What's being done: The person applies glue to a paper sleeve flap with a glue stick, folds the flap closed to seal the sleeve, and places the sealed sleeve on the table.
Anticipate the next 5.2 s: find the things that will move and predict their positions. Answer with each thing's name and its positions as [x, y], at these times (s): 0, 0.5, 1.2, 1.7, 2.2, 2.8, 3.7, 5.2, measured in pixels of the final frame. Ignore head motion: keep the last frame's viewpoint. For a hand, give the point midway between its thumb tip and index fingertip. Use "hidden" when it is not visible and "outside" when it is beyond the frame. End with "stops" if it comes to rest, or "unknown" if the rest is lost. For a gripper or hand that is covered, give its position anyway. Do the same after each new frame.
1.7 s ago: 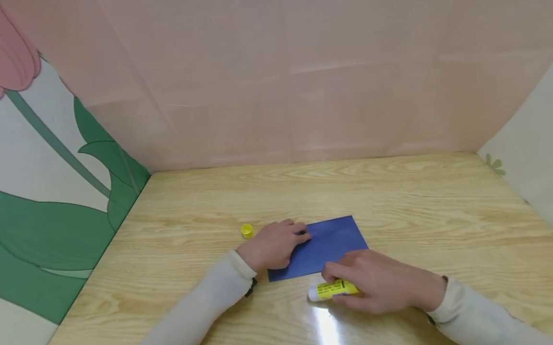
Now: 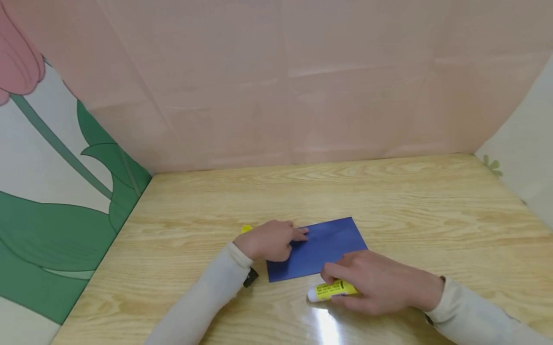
left hand: [308, 241] [280, 246] [283, 244] [290, 244] [284, 244] [283, 243] [290, 241] [315, 248]

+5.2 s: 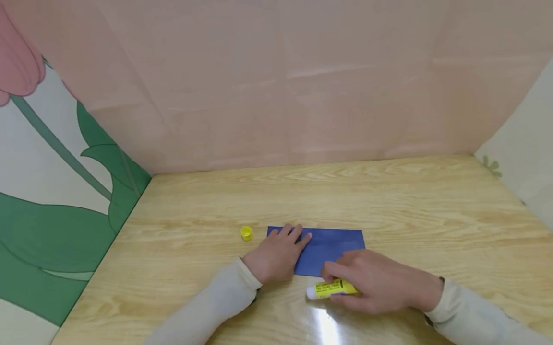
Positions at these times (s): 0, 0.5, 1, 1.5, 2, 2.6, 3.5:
blue paper envelope: [314, 252] [314, 251] [313, 246] [309, 225] [306, 210] stops
yellow glue stick: [333, 288] [346, 290] [346, 292] [346, 292] [346, 291] [345, 290] [321, 254]
left hand: [315, 249] [315, 282] [315, 283] [309, 256] [307, 237] [307, 238] [318, 250]
right hand: [341, 294] [355, 296] [355, 298] [355, 298] [355, 297] [355, 295] [329, 258]

